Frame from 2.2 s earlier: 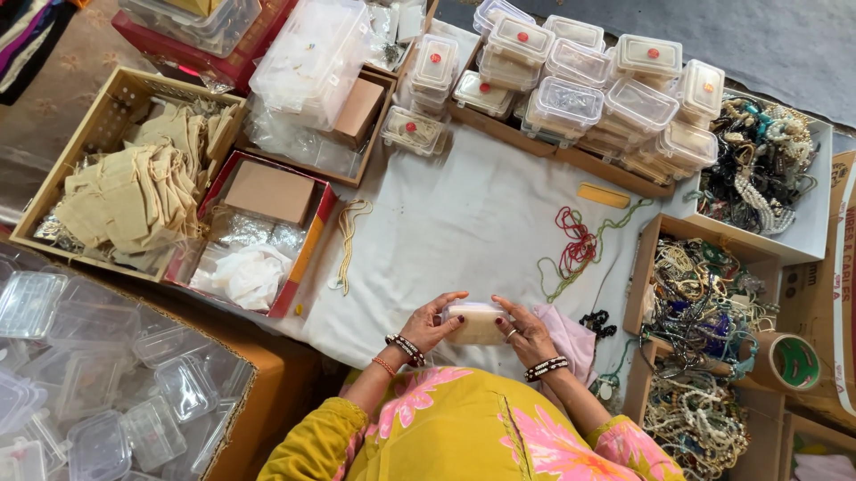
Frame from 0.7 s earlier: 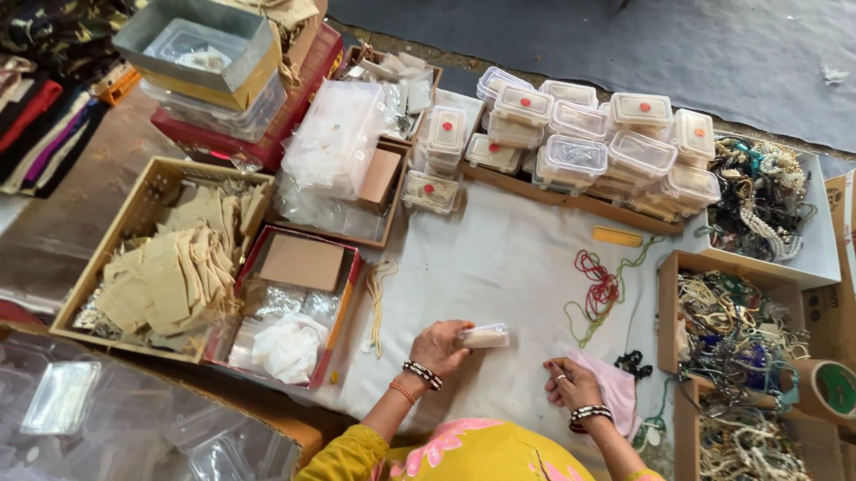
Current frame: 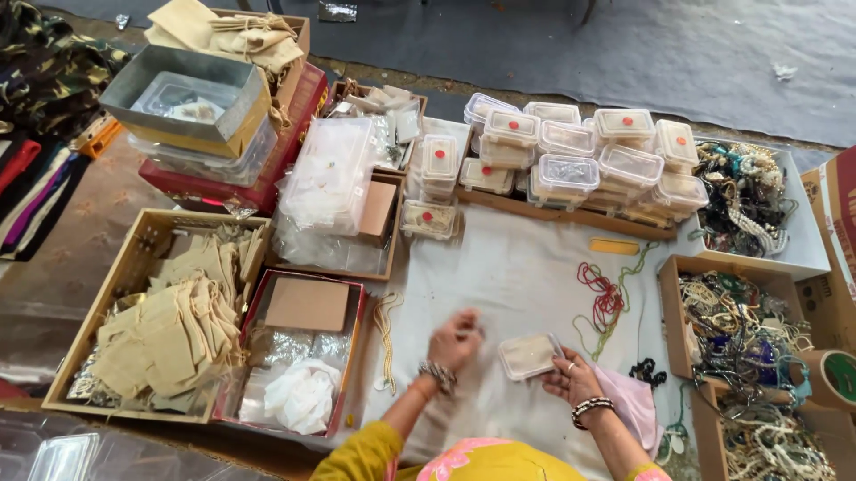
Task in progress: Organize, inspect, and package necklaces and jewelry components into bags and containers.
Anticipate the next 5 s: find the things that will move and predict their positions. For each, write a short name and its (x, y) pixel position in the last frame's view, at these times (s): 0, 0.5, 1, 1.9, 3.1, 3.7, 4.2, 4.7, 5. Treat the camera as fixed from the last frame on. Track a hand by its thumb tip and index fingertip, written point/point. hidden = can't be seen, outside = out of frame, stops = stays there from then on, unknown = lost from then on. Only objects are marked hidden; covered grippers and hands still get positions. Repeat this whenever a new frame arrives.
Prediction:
left hand: (479, 333)/(476, 313) (432, 225)/(413, 235) (441, 220)/(413, 231) (513, 367)/(502, 338) (506, 360)/(500, 335) stops
right hand: (554, 357)/(554, 346) (561, 360)/(557, 351) (560, 362)/(557, 353) (564, 359)/(561, 350) (539, 374)/(559, 356) (536, 370)/(561, 360) (547, 375)/(558, 339) (539, 379)/(544, 346) (537, 377)/(544, 345)

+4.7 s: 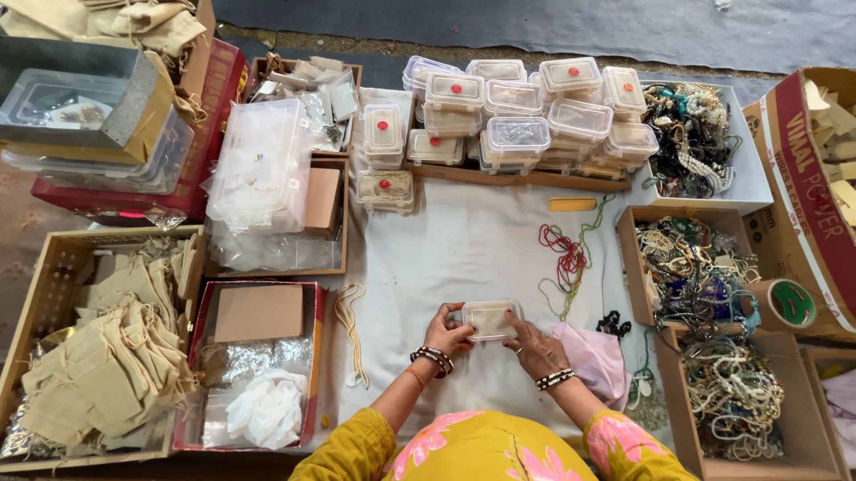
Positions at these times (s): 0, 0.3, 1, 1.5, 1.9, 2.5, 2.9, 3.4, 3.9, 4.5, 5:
small clear plastic container with lid: (490, 321) (489, 320) (490, 318) (489, 317) (489, 319) (488, 318) (482, 309) (391, 181) (379, 184) stops
pale pink cloth: (594, 361) (594, 361) (594, 361) (594, 361) (594, 361) (594, 361) (594, 361) (594, 361) (594, 361) (594, 361) (608, 348)
left hand: (471, 329)/(464, 307) (471, 329)/(464, 306) (470, 327)/(462, 304) (467, 321)/(462, 307) (469, 322)/(462, 305) (471, 320)/(463, 304) (461, 309)/(453, 292) (373, 182)/(364, 174) (435, 274)/(423, 246) (448, 334)/(440, 293) (448, 338)/(442, 305)
right hand: (506, 344)/(507, 312) (504, 343)/(507, 311) (502, 341)/(507, 309) (512, 335)/(510, 306) (503, 345)/(505, 315) (500, 344)/(508, 313) (504, 343)/(512, 312) (509, 336)/(513, 315) (508, 335)/(509, 321) (504, 331)/(503, 322) (528, 320)/(526, 317)

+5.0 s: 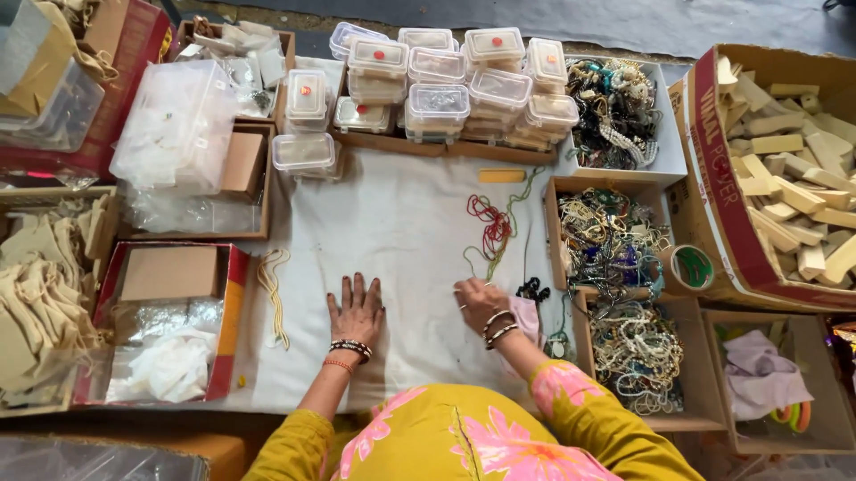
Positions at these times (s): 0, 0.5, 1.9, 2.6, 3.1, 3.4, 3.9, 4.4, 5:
green bead necklaces: (492, 249) (492, 249) (499, 244) (405, 322) (336, 291) (373, 301) (386, 313) (362, 278) (381, 292)
pale pink cloth: (523, 318) (543, 339) (539, 307) stops
left hand: (381, 312)/(376, 279) (407, 352)/(395, 319) (365, 309)/(374, 303) (392, 287)/(403, 292) (364, 285)/(373, 282) (391, 297)/(400, 295) (416, 308)/(427, 318) (354, 282)/(366, 277) (410, 303)/(417, 290)
right hand: (457, 293)/(456, 290) (480, 289)/(480, 274) (503, 255)/(499, 249) (447, 307)/(443, 301) (494, 282)/(496, 278) (495, 287)/(498, 287) (435, 315)/(433, 314) (487, 266)/(488, 255) (453, 284)/(449, 284)

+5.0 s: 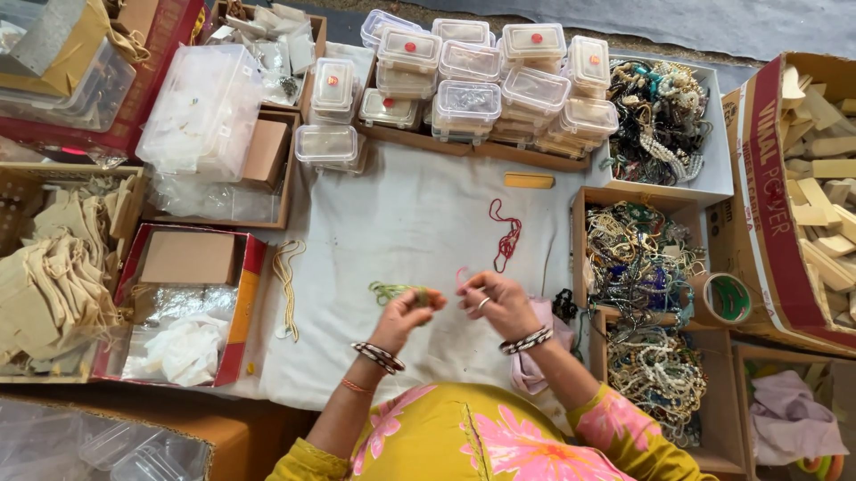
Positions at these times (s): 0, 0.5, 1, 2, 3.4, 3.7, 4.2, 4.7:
green bead necklaces: (397, 293) (418, 301) (390, 292) (368, 289) (415, 285) (413, 281) (431, 287) (435, 273)
red bead necklaces: (504, 238) (509, 230) (491, 262) (482, 285) (417, 300) (416, 293) (436, 299) (440, 285)
left hand: (426, 305)/(434, 293) (409, 299)/(419, 299) (412, 303)/(425, 306) (358, 276)/(376, 272) (376, 292)/(375, 298) (365, 293)/(362, 286) (383, 306)/(381, 301) (395, 299)/(392, 293)
right hand: (471, 291)/(466, 289) (491, 274)/(493, 269) (467, 297)/(469, 293) (505, 266)/(506, 261) (468, 307)/(462, 305) (484, 288)/(478, 279) (490, 279)/(488, 267) (507, 271)/(504, 264)

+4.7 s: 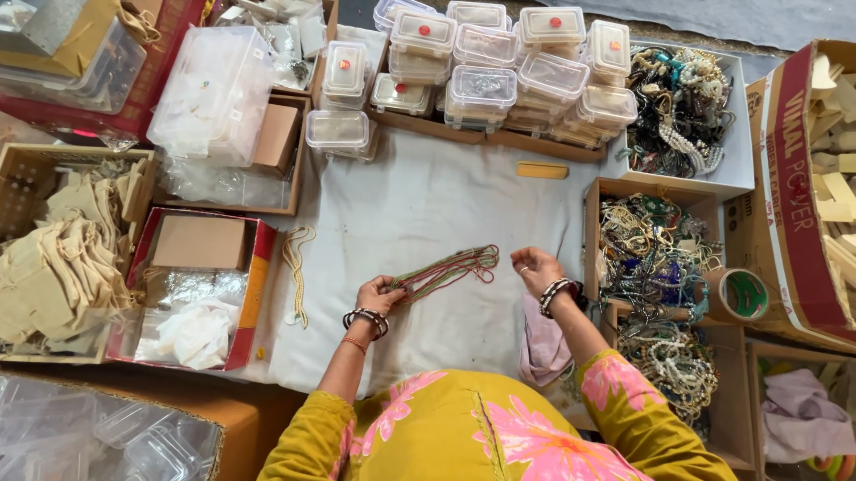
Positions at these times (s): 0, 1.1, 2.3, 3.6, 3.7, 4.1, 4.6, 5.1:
pale pink cloth: (543, 342) (543, 342) (552, 327) (541, 303) stops
left hand: (404, 290)/(401, 284) (402, 285)/(399, 279) (400, 287)/(396, 278) (400, 290)/(400, 275) (396, 291)/(393, 273) (363, 288)/(363, 284) stops
right hand: (517, 264)/(514, 256) (596, 233)/(591, 235) (530, 343)/(523, 317) (494, 297)/(496, 286) (457, 298)/(459, 288) (469, 290)/(464, 274) (484, 271)/(485, 266) (477, 255)/(478, 249)

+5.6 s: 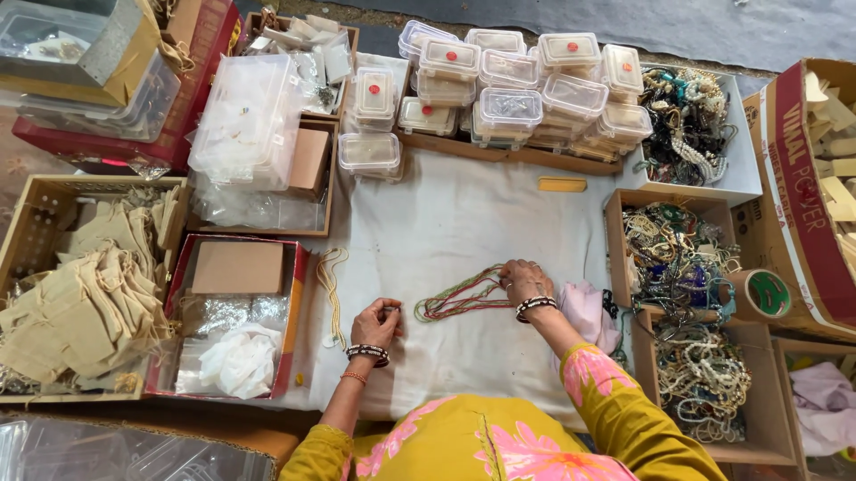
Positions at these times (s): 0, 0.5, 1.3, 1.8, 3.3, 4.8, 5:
green bead necklaces: (461, 287) (461, 287) (474, 288) (485, 282) (479, 278) (456, 302) (448, 308)
red bead necklaces: (467, 302) (465, 302) (478, 306) (485, 299) (441, 308) (454, 315) (447, 324)
left hand: (398, 309)/(399, 307) (397, 311)/(399, 307) (439, 319)/(446, 313) (469, 302)/(476, 302) (348, 280)/(362, 275) (422, 324)/(422, 320) (422, 313)/(424, 319)
right hand: (506, 280)/(504, 273) (505, 284)/(505, 277) (510, 279)/(509, 276) (483, 310)/(484, 303) (511, 253)/(510, 254) (488, 291)/(482, 298) (474, 313)/(471, 314)

